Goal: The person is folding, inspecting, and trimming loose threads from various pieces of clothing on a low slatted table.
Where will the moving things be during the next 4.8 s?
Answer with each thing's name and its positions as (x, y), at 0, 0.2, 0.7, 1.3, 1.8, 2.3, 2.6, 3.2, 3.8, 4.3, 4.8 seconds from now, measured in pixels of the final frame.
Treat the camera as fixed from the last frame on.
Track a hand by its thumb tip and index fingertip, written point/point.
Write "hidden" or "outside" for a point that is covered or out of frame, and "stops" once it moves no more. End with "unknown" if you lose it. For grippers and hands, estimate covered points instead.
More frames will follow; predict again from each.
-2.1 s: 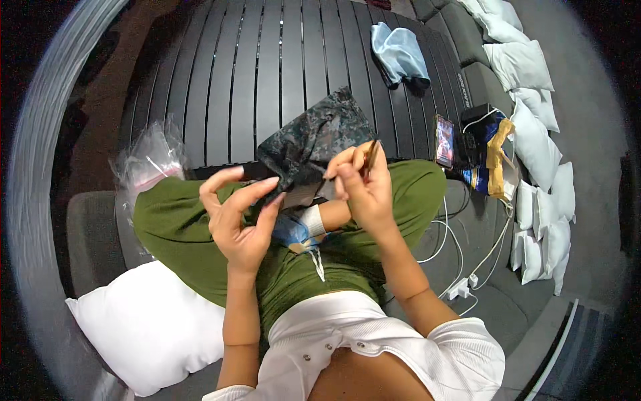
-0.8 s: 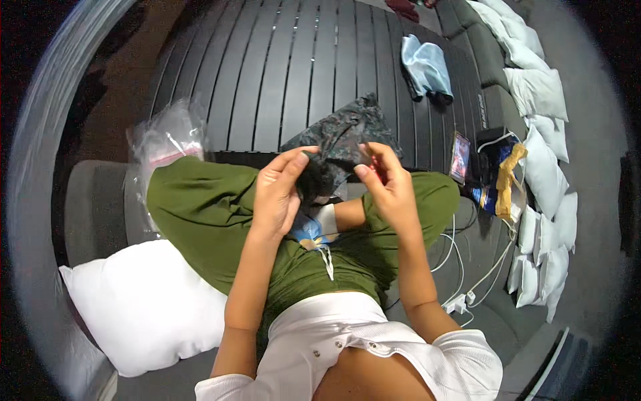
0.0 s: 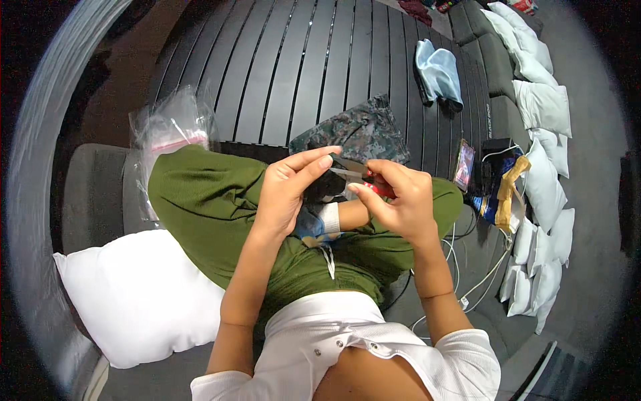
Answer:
dark camouflage sleeve with red patch: (349, 138) (352, 139) (355, 140) (358, 142) (362, 139) (364, 140) (364, 139) (357, 143) (355, 144) (322, 159) (284, 150)
red-handled thread snips: (365, 177) (364, 177) (365, 179) (391, 173) (371, 176) (370, 175) (366, 174) (390, 170) (376, 190) (407, 115) (425, 108)
left hand: (325, 159)/(332, 146) (325, 159)/(329, 136) (325, 161)/(331, 137) (330, 161)/(332, 137) (337, 168)/(329, 131) (331, 174)/(318, 124) (329, 173)/(314, 127) (332, 182)/(318, 133) (331, 182)/(324, 153) (237, 158)/(227, 143) (134, 179)/(131, 168)
right hand: (356, 187)/(371, 165) (357, 183)/(372, 166) (357, 186)/(372, 171) (384, 179)/(396, 167) (361, 185)/(375, 169) (359, 182)/(374, 168) (358, 181)/(372, 170) (377, 177)/(384, 176) (352, 194)/(368, 188) (395, 114)/(405, 112) (408, 97)/(418, 102)

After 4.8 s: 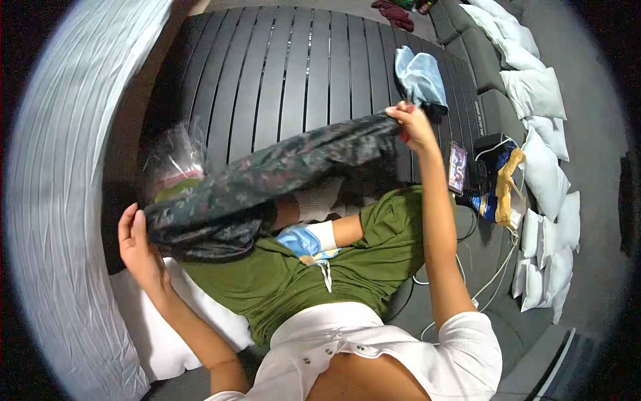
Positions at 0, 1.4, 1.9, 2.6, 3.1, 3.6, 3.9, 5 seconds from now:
dark camouflage sleeve with red patch: (270, 178) (299, 214) (227, 223) (224, 225) stops
red-handled thread snips: (408, 118) (364, 200) (359, 196) (361, 184) (378, 230) (353, 214) (368, 197) (366, 206)
left hand: (139, 214)/(136, 204) (273, 208)/(281, 182) (320, 216)/(320, 225) (312, 229)/(318, 222) (308, 213)/(312, 201) (307, 211)/(314, 202) (303, 206)/(311, 198) (307, 206)/(313, 202)
right hand: (390, 110)/(400, 114) (340, 236)/(359, 213) (337, 230)/(359, 213) (337, 211)/(356, 199) (340, 217)/(368, 208) (326, 200)/(328, 195) (332, 193)/(334, 187) (336, 203)/(338, 194)

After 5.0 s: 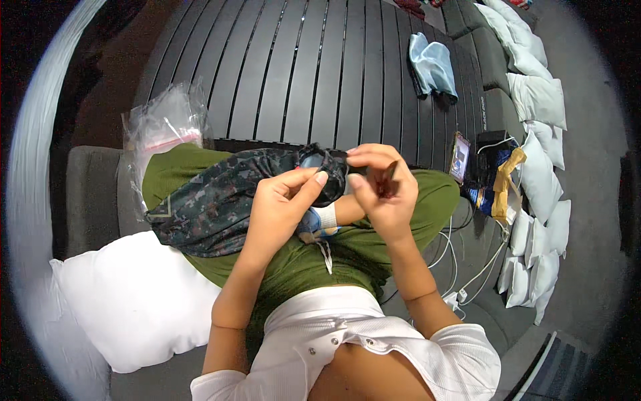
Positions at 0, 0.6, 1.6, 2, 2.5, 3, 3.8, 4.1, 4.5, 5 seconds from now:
red-handled thread snips: (387, 180) (385, 173) (387, 174) (390, 170) (379, 184) (370, 197) (365, 199) (369, 196) (406, 172) (399, 184)
left hand: (321, 176)/(326, 173) (324, 177)/(325, 166) (340, 200)/(345, 184) (340, 207)/(346, 188) (336, 206)/(344, 174) (337, 210)/(347, 178) (339, 215)/(350, 186) (339, 216)/(351, 184) (344, 208)/(346, 141) (344, 205)/(346, 144)
right hand: (354, 175)/(357, 165) (348, 170)/(346, 167) (354, 179)/(345, 179) (358, 173)/(348, 176) (383, 193)/(386, 188) (360, 218)/(372, 214) (355, 218)/(373, 209) (358, 212)/(375, 207) (391, 193)/(402, 183) (362, 191)/(390, 189)

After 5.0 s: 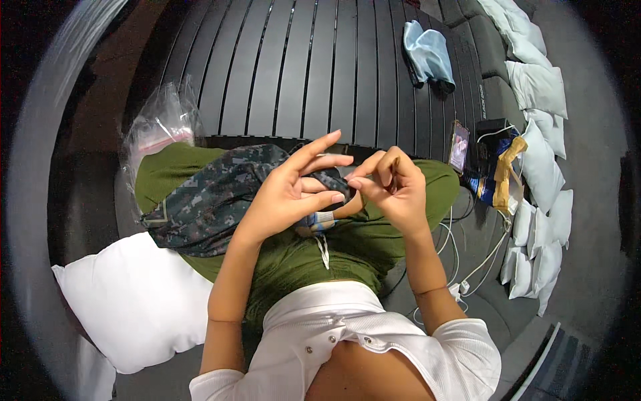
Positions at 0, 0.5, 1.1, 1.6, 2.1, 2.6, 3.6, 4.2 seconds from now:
dark camouflage sleeve with red patch: (220, 195) (221, 195) (228, 193) (219, 198) (222, 195) (222, 193) (208, 202) (258, 199)
red-handled thread snips: (394, 175) (390, 173) (403, 171) (396, 171) (361, 199) (358, 210) (358, 194) (401, 155)
left hand: (336, 199)/(337, 136) (336, 191)/(334, 179) (337, 213)/(349, 198) (333, 208)/(345, 177) (342, 219)/(359, 188) (343, 222)/(365, 198) (297, 181)/(296, 117) (204, 204)/(188, 145)
right hand: (355, 184)/(385, 181) (344, 179)/(378, 180) (354, 176)/(388, 178) (394, 173)/(393, 180) (363, 207)/(379, 223) (361, 218)/(383, 228) (333, 213)/(332, 195) (372, 159)/(372, 156)

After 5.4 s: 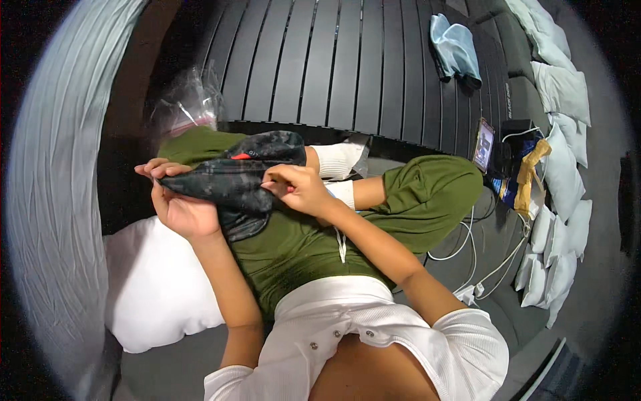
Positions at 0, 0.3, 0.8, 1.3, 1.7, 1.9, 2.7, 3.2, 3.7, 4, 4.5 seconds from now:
dark camouflage sleeve with red patch: (238, 185) (237, 187) (289, 179) (242, 181) (232, 175) (231, 175) (232, 176) (235, 179) (240, 179) stops
red-handled thread snips: (285, 186) (364, 126) (326, 172) (403, 155) (431, 158) (406, 159) (428, 163) (429, 180) (415, 193) (420, 189) (425, 189)
left hand: (158, 185)/(137, 169) (146, 193)/(126, 180) (264, 162)/(264, 140) (346, 163)/(343, 151) (348, 153)/(338, 150) (362, 177)/(347, 161) (369, 191)/(370, 188) (368, 180)/(374, 175) (366, 167)/(369, 163) (368, 169)/(370, 170) (375, 178)/(376, 171)
right hand: (269, 184)/(271, 177) (349, 133)/(349, 129) (309, 190)/(307, 159) (374, 174)/(381, 167) (411, 183)/(416, 175) (390, 184)/(378, 172) (400, 177)/(400, 177) (396, 174)/(402, 162) (381, 171)/(387, 158) (388, 173)/(393, 170) (395, 180)/(400, 175)

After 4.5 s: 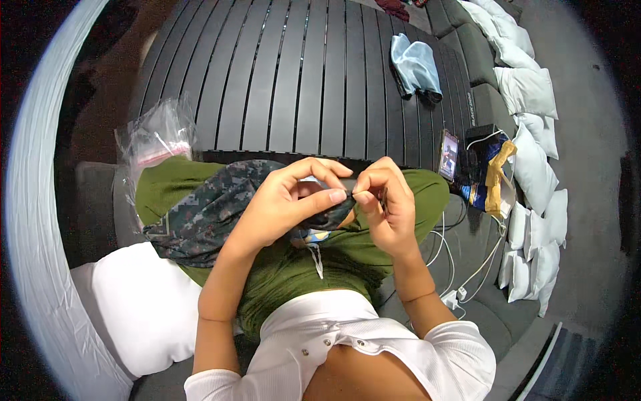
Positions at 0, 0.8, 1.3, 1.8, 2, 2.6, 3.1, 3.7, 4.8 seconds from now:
red-handled thread snips: (384, 200) (381, 202) (390, 203) (360, 223) (363, 224) (362, 227) (363, 231) (382, 222) (383, 221)
left hand: (336, 196)/(337, 189) (343, 214)/(339, 196) (337, 225)/(328, 171) (338, 233)/(328, 184) (338, 237)/(325, 182) (339, 237)/(326, 185) (337, 239)/(327, 203) (337, 239)/(319, 203) (337, 237)/(311, 203)
right hand: (355, 195)/(360, 191) (353, 202)/(354, 200) (407, 212)/(375, 198) (351, 241)/(363, 229) (349, 245)/(364, 231) (342, 248)/(361, 225) (346, 263)/(365, 229) (371, 249)/(378, 224) (366, 254)/(379, 222)

